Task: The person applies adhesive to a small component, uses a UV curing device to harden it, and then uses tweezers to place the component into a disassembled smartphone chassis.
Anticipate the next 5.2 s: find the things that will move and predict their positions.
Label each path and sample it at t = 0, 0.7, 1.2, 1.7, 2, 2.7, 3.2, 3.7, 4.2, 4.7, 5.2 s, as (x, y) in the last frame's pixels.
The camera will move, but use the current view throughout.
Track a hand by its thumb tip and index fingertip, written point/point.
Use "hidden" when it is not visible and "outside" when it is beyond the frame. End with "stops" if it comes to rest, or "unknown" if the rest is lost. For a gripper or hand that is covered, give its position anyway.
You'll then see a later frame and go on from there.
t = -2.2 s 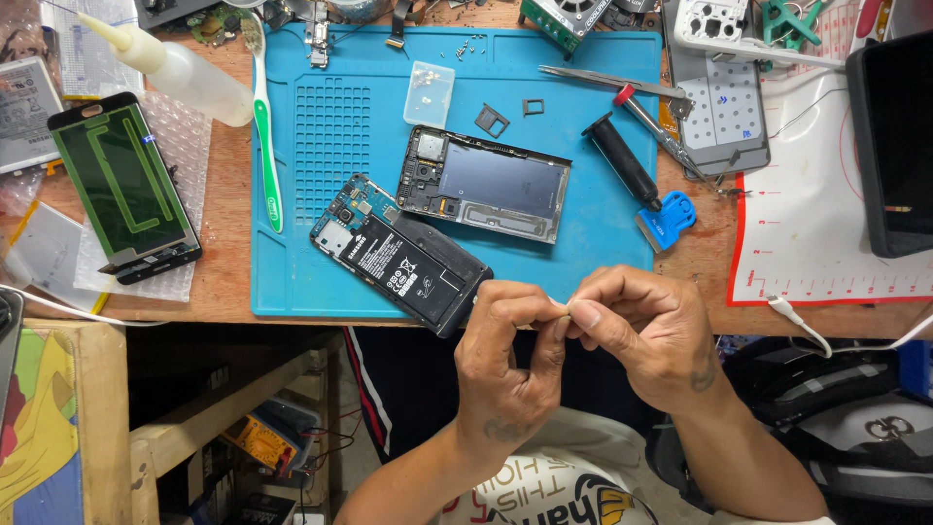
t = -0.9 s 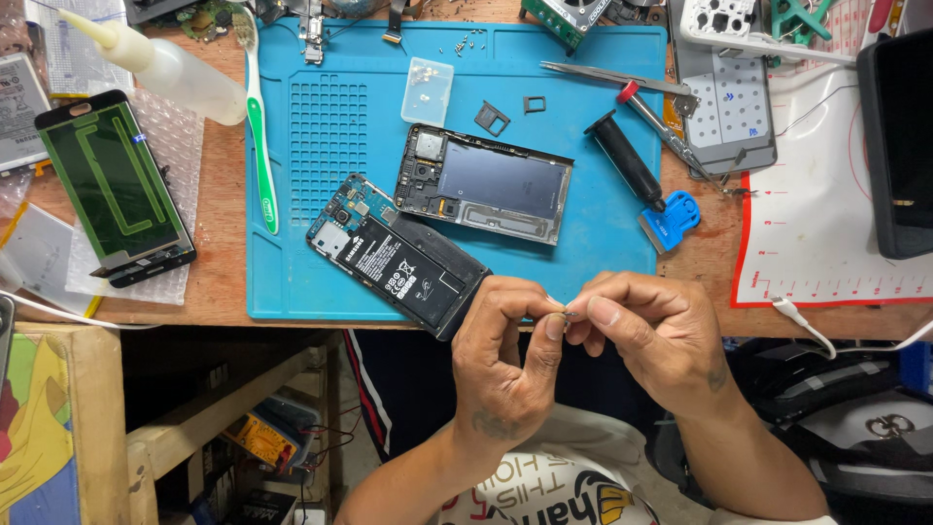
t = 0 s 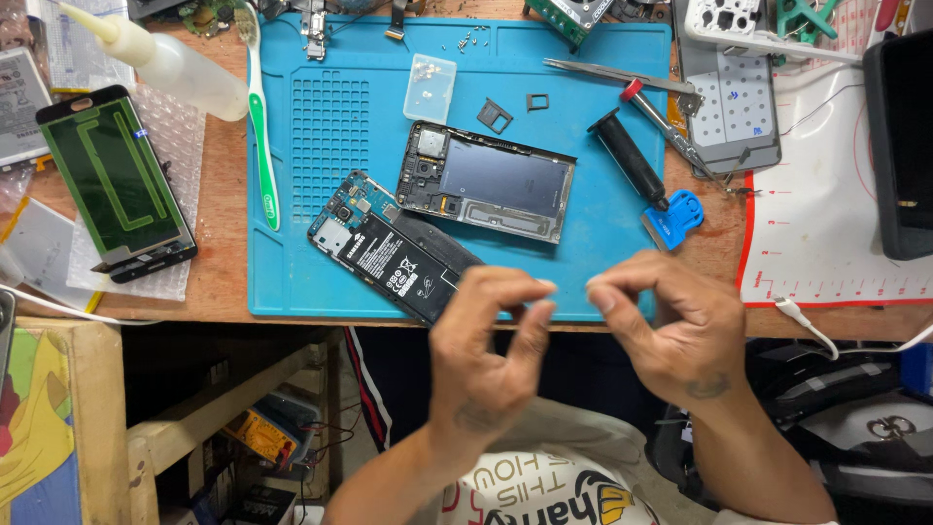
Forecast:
black phone back housing: (487, 182) (474, 183) (488, 180) (499, 223) (496, 227) (501, 253) (443, 228) (419, 240) (512, 305) (528, 332) (531, 333)
tiny phone component: hidden hidden hidden hidden hidden hidden (579, 266) (572, 269) (574, 279) (507, 283) (509, 281)
left hand: (548, 300)/(540, 289) (410, 168)/(388, 129) (411, 172)/(383, 124) (437, 235)/(423, 219) (441, 247)/(428, 229) (437, 247)/(457, 236) (367, 224)/(386, 219) (344, 242)/(369, 233) (452, 282)/(472, 268) (487, 302)/(509, 284) (493, 301)/(514, 283)
right hand: (597, 293)/(599, 289) (541, 265)/(564, 171) (524, 248)/(561, 134) (539, 247)/(579, 180) (540, 251)/(576, 186) (545, 284)/(593, 203) (622, 274)/(628, 246) (579, 278)/(585, 262) (578, 270)/(591, 263) (518, 286)/(525, 273) (518, 287)/(527, 272)

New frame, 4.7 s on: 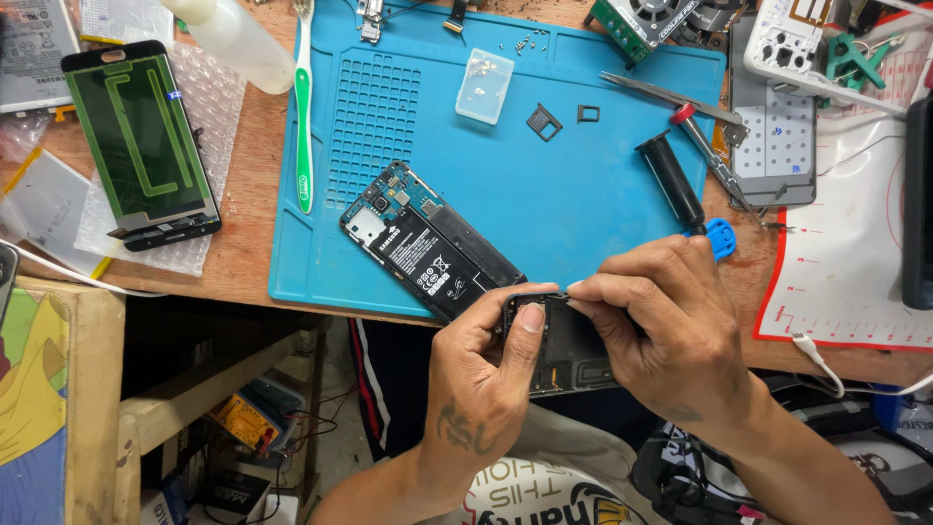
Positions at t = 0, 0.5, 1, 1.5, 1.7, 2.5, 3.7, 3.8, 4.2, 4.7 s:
black phone back housing: (576, 344) (579, 345) (584, 348) (587, 348) (595, 348) (606, 360) (601, 343) stops
metal tweezers: (674, 98) (674, 98) (674, 98) (674, 98) (674, 98) (672, 78) (707, 321) (708, 318) (689, 306) (703, 346)
right hand: (571, 298)/(584, 287) (570, 299)/(584, 286) (581, 304)/(588, 281) (594, 301)/(600, 273) (647, 250)/(653, 230) (687, 96)/(688, 88) (645, 314)/(665, 294) (644, 313)/(663, 291) (642, 309)/(659, 286) (631, 323)/(659, 302)

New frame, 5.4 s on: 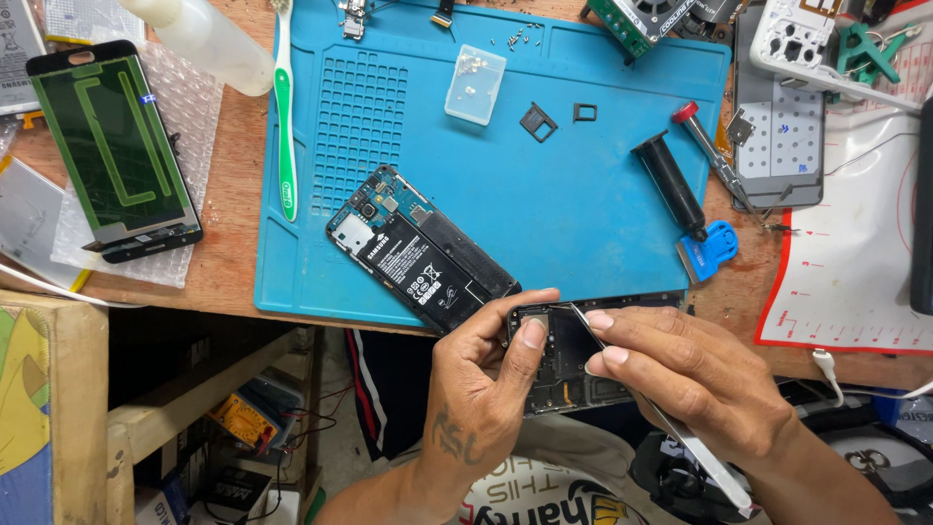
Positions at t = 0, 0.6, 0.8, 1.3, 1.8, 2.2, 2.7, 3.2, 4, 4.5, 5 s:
black phone back housing: (583, 354) (591, 358) (590, 359) (590, 360) (589, 361) (590, 360) (589, 363) (594, 361) (605, 364) (591, 375) (591, 376)
metal tweezers: (663, 413) (705, 372) (698, 366) (695, 370) (696, 364) (697, 364) (697, 365) (710, 375) (795, 395) (621, 359) (616, 358)
left hand: (540, 326)/(557, 299) (543, 327)/(560, 300) (544, 329)/(560, 301) (545, 329)/(561, 302) (546, 328)/(562, 301) (547, 329)/(563, 301) (548, 331)/(566, 303) (544, 331)/(562, 301) (548, 341)/(566, 310) (553, 341)/(570, 307) (555, 344)/(570, 310)
right hand: (591, 363)/(613, 343) (624, 344)/(654, 327) (619, 340)/(649, 322) (616, 341)/(644, 325) (618, 339)/(646, 320) (618, 339)/(650, 319) (615, 343)/(644, 319) (623, 344)/(657, 325) (693, 346)/(693, 326) (597, 334)/(604, 306) (595, 328)/(603, 308)

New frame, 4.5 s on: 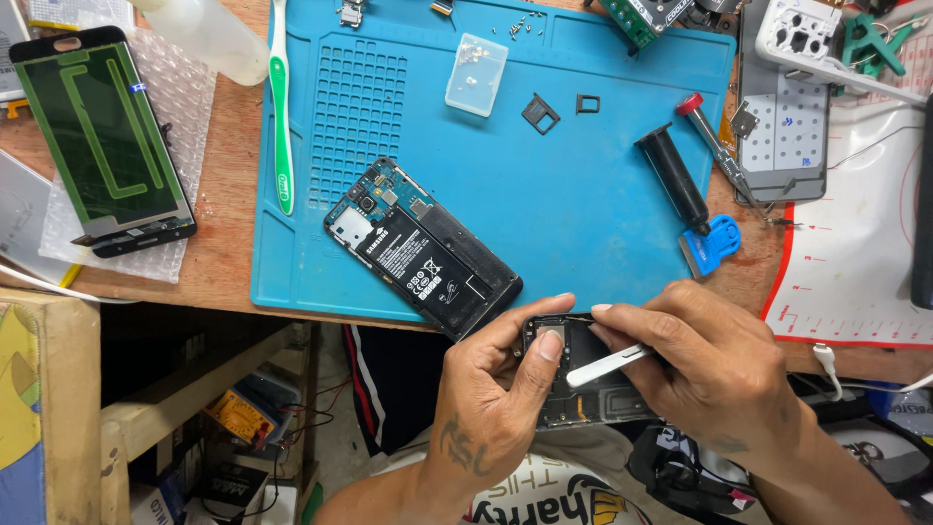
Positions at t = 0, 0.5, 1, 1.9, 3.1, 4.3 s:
metal tweezers: (627, 357) (621, 357) (643, 312) (628, 328) (649, 223) (628, 235)
left hand: (557, 339)/(573, 304) (559, 342)/(573, 307) (564, 347)/(576, 306) (580, 347)/(580, 333) (564, 342)/(565, 332) (567, 342)/(580, 328)
right hand: (601, 332)/(609, 303) (599, 325)/(608, 305) (621, 334)/(616, 306) (609, 346)/(608, 325) (645, 239)/(653, 209) (604, 341)/(604, 319)

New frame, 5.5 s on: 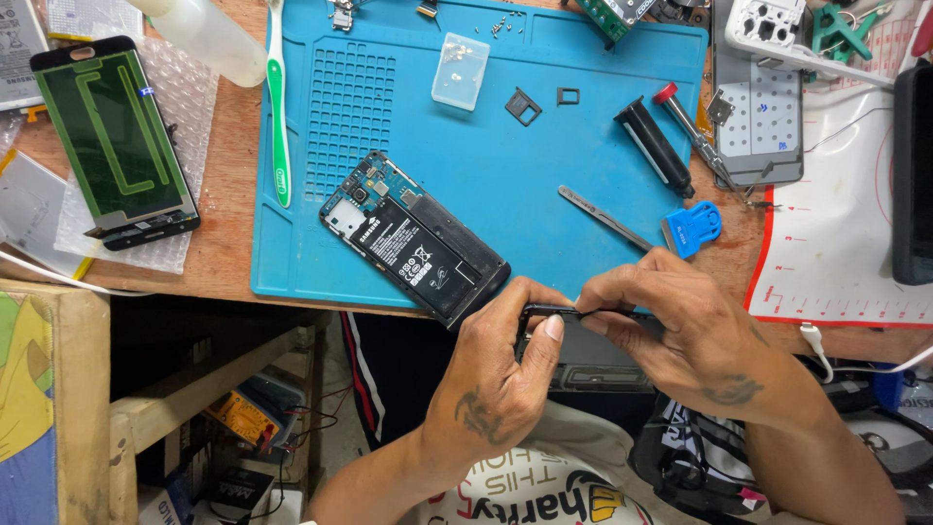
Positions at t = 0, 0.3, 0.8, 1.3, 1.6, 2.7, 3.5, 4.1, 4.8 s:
black phone back housing: (590, 347) (587, 349) (587, 347) (581, 330) (571, 321) (607, 312) (608, 302) (610, 308) (610, 311)
left hand: (559, 320)/(569, 311) (556, 326)/(567, 310) (558, 322)/(566, 311) (538, 298)/(550, 283) (526, 286)/(539, 265) (499, 362)/(524, 342) (535, 343)/(545, 328) (536, 350)/(549, 337) (539, 355)/(546, 341)
right hand: (593, 331)/(589, 305) (593, 330)/(592, 299) (592, 329)/(582, 304) (592, 300)/(587, 271) (586, 279)/(584, 266) (659, 275)/(647, 253) (659, 257)/(643, 242) (663, 267)/(647, 250) (669, 272)/(659, 254)

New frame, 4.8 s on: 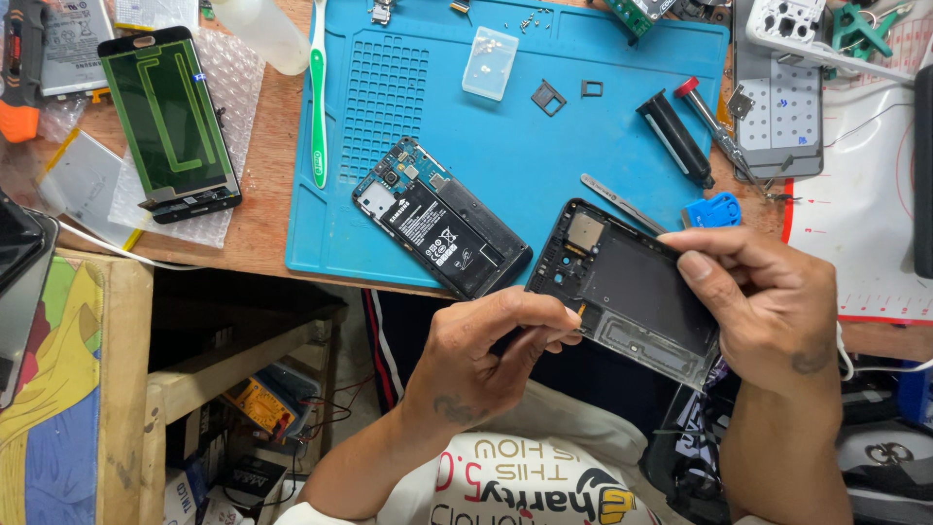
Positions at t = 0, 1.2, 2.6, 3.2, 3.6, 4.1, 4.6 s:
black phone back housing: (630, 292) (502, 202) (549, 180) (560, 180) (568, 180) (561, 185) (558, 181)
metal tweezers: (627, 207) (627, 207) (712, 195) (711, 206) (710, 181) (751, 230) (733, 293)
left hand: (560, 330)/(568, 314) (503, 279)/(490, 245) (549, 247)/(537, 216) (556, 252)/(540, 215) (559, 255)/(548, 220) (556, 255)/(548, 226) (558, 254)/(540, 219)
right hand: (689, 259)/(680, 241) (711, 174)/(721, 152) (638, 232)/(676, 191) (636, 238)/(674, 192) (653, 229)/(673, 180) (670, 247)/(707, 226) (653, 290)/(688, 269)

